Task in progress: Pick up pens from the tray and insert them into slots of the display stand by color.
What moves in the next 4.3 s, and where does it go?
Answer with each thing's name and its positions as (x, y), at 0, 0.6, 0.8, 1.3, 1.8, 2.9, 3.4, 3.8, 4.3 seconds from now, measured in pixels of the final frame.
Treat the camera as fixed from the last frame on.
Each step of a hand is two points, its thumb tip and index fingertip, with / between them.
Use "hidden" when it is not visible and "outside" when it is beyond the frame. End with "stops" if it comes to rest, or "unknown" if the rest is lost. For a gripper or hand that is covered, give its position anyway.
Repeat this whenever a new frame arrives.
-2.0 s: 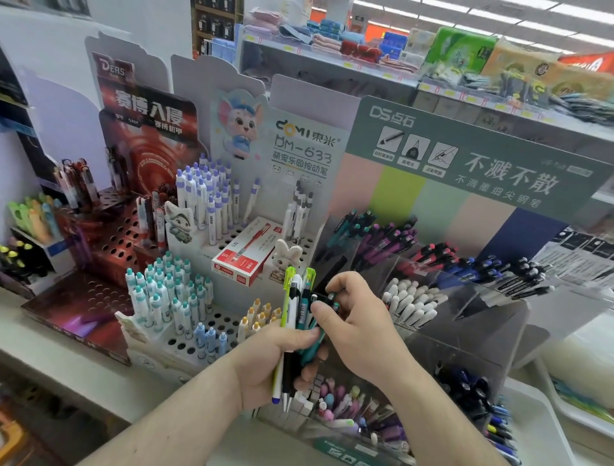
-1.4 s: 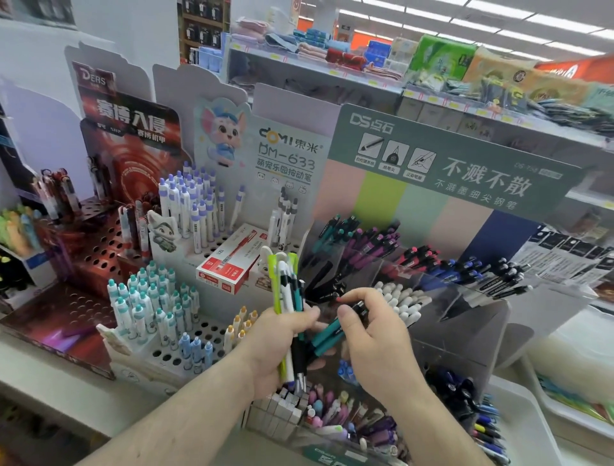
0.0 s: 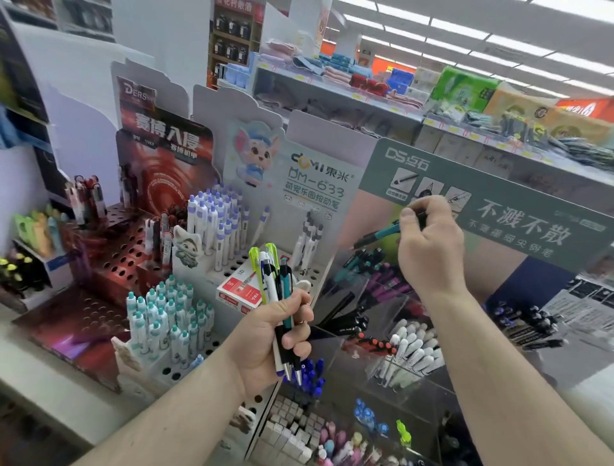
bunch of green, white and teal pens: (278, 309) (268, 317) (266, 321) (270, 328) (293, 331) (287, 326) (272, 331) (284, 341) (299, 345)
pair of teal and black pens: (389, 231) (352, 246) (348, 249) hidden hidden hidden hidden hidden hidden
teal and black pen: (288, 307) (278, 311) (277, 313) (281, 319) (309, 327) (402, 239) (350, 256) hidden hidden
white and black click pen: hidden hidden hidden hidden hidden (296, 323) (283, 320) (298, 326) (319, 331)
pair of lime green pens: (264, 288) (253, 293) (251, 295) (256, 303) (286, 306) (275, 312) (261, 315) (275, 321) (294, 328)
white pen with blue clip: (272, 312) (264, 319) (262, 321) (267, 328) (293, 336) (284, 330) (271, 336) (284, 345) (301, 354)
left hand: (308, 296)/(313, 299) (299, 302)/(302, 310) (297, 307)/(299, 312) (306, 321)/(305, 323) (335, 344)/(329, 346) (319, 313)/(327, 322) (316, 326)/(308, 334) (327, 342)/(324, 346) (340, 363)/(340, 365)
right hand: (409, 206)/(405, 213) (358, 221)/(356, 222) (353, 223)/(350, 228) (340, 245)/(363, 260) (310, 308)/(311, 292) (429, 222)/(443, 223) (353, 240)/(354, 242) (349, 239)/(348, 242) (304, 331)/(308, 320)

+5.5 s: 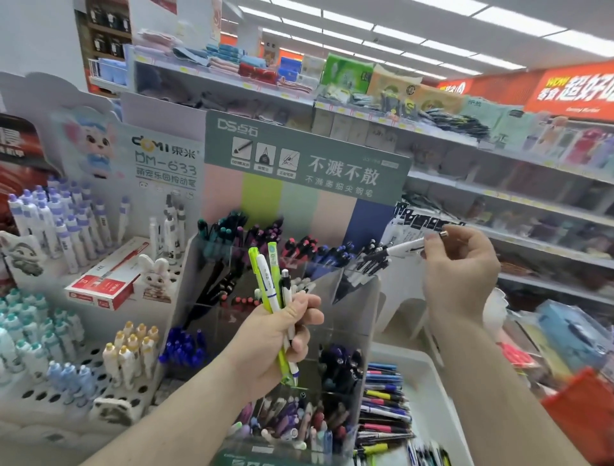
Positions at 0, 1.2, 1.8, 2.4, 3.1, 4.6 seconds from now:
bunch of green, white and teal pens: (277, 309) (321, 357) (280, 386) (231, 377) (248, 364) hidden
pair of lime green pens: (271, 303) (321, 348) (322, 323) (317, 352) (295, 377) (295, 377)
white and black click pen: (288, 312) (333, 357) (287, 392) (238, 379) (255, 367) (362, 267)
white pen with blue clip: (276, 309) (318, 362) (276, 378) (226, 368) (245, 358) (298, 335)
left hand: (306, 300)/(320, 306) (350, 359)/(364, 362) (298, 386)/(310, 393) (254, 355)/(261, 355) (270, 344)/(283, 349) (317, 316)/(328, 329)
right hand: (429, 229)/(438, 229) (321, 307)/(302, 284) (340, 283)/(336, 273) (306, 328)/(300, 307) (289, 341)/(281, 330) (359, 240)/(359, 239)

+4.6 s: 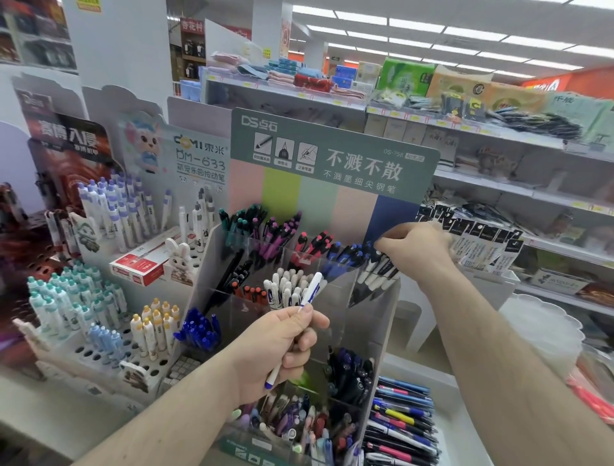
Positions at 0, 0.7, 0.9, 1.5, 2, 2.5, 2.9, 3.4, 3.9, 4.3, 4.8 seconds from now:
white pen with blue clip: (294, 329) (302, 341) (326, 322) (324, 249) (280, 291) hidden hidden hidden hidden hidden hidden
bunch of teal and white pens: hidden hidden hidden hidden hidden outside outside outside outside outside (446, 457)
left hand: (314, 311)/(327, 327) (323, 326)/(331, 348) (322, 335)/(329, 359) (299, 345)/(310, 355) (271, 339)/(284, 347) (310, 362)/(321, 371) (389, 410)/(402, 413) (430, 442)/(439, 442) (431, 450)/(440, 451) outside (459, 418)/(473, 438)
right hand: (378, 239)/(378, 239) (316, 300)/(326, 281) (342, 302)/(345, 287) (344, 239)/(352, 227) (286, 268)/(286, 274) (361, 291)/(343, 282) (434, 434)/(434, 428) outside outside outside outside/(447, 388)

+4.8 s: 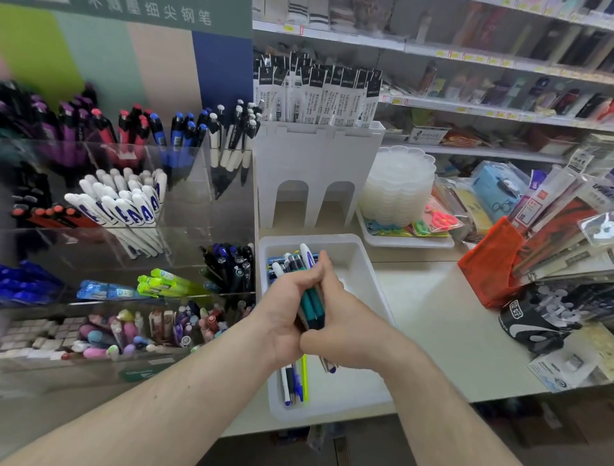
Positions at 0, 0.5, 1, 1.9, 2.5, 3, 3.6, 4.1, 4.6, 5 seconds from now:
bunch of teal and white pens: (309, 303) (248, 294) (220, 313) (205, 315) (193, 320) (183, 326) (1, 314) outside outside outside
bunch of assorted colored pens: (294, 380) (294, 380) (282, 373) (277, 363) (279, 362) (285, 300) (121, 266) (12, 298) outside hidden
blue click pen: (298, 382) (298, 382) (282, 379) (274, 372) (270, 372) (275, 306) (75, 272) outside outside outside
lime green pen: (305, 377) (305, 377) (290, 374) (284, 375) (291, 371) (298, 309) (118, 241) (11, 284) (6, 316) outside
red pen with black cap: hidden hidden hidden (278, 377) (280, 358) (283, 280) (97, 250) (37, 297) outside outside
left hand: (330, 266)/(343, 277) (276, 255)/(286, 263) (252, 278)/(254, 281) (245, 279)/(258, 285) (237, 285)/(246, 293) (223, 252)/(231, 286) (72, 237)/(145, 248) (4, 261)/(30, 283) outside/(23, 285) outside
right hand: (302, 337)/(320, 245) (285, 350)/(296, 352) (269, 354)/(278, 350) (260, 341)/(262, 364) (259, 372)/(267, 361) (248, 307)/(246, 298) (84, 269)/(86, 273) outside outside outside

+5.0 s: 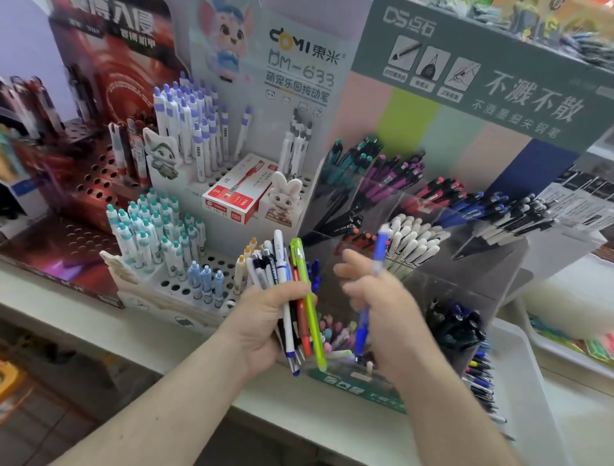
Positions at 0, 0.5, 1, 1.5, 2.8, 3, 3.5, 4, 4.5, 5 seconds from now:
bunch of teal and white pens: (281, 300) (249, 291) (249, 291) (252, 290) (292, 301) (312, 303) (336, 308) (330, 311) (323, 311) (321, 310)
blue click pen: (370, 293) (352, 256) (340, 251) (306, 272) hidden hidden hidden hidden hidden hidden
lime green pen: (308, 304) (272, 288) (273, 291) (276, 289) (340, 293) (414, 294) (459, 305) (398, 305) stops
red pen with black cap: (301, 312) (268, 298) (267, 297) (272, 297) (310, 309) (330, 313) (352, 317) (345, 324) (337, 329) (344, 323)
white pen with blue clip: (285, 298) (250, 286) (251, 291) (255, 290) (296, 302) (316, 304) (339, 307) (334, 313) (330, 314) (326, 313)
left hand: (315, 293)/(314, 287) (277, 274)/(278, 272) (279, 279)/(280, 276) (282, 276)/(284, 270) (328, 311)/(329, 298) (343, 317)/(345, 305) (365, 321)/(366, 311) (361, 331)/(361, 318) (354, 331)/(356, 322) (358, 321)/(352, 311)
right hand: (335, 291)/(330, 262) (371, 259)/(368, 261) (344, 249)/(340, 241) (332, 245)/(326, 235) (352, 254)/(360, 237) (447, 267)/(457, 252) (465, 299)/(479, 280) (411, 313)/(408, 302) (363, 285)/(358, 253) (352, 276)/(363, 260)

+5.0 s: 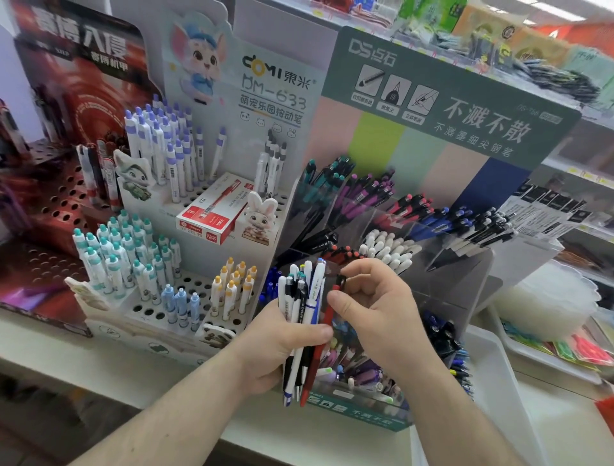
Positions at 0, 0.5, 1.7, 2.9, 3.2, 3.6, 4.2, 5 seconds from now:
bunch of teal and white pens: (299, 329) (288, 313) (285, 308) (299, 321) (305, 328) (312, 327) (316, 314) (327, 312)
red pen with black cap: (322, 341) (399, 222) hidden hidden hidden hidden hidden hidden
white pen with blue clip: (304, 331) (290, 313) (297, 307) (387, 309) (365, 322) (377, 316) (455, 271) (422, 282)
white pen with blue clip: hidden hidden hidden (301, 299) (306, 304) (314, 303) (428, 266) (416, 282)
left hand: (335, 338)/(331, 328) (317, 320)/(315, 310) (311, 318)/(320, 295) (319, 345)/(323, 318) (325, 343)/(329, 314) (330, 348)/(337, 318) (336, 331)/(334, 311) (345, 333)/(346, 318)
right hand: (329, 293)/(338, 277) (433, 210)/(456, 214) (285, 287)/(295, 254) (350, 237)/(338, 232) (302, 294)/(301, 290) (322, 277)/(326, 283) (470, 228)/(481, 224) (415, 255)/(413, 257)

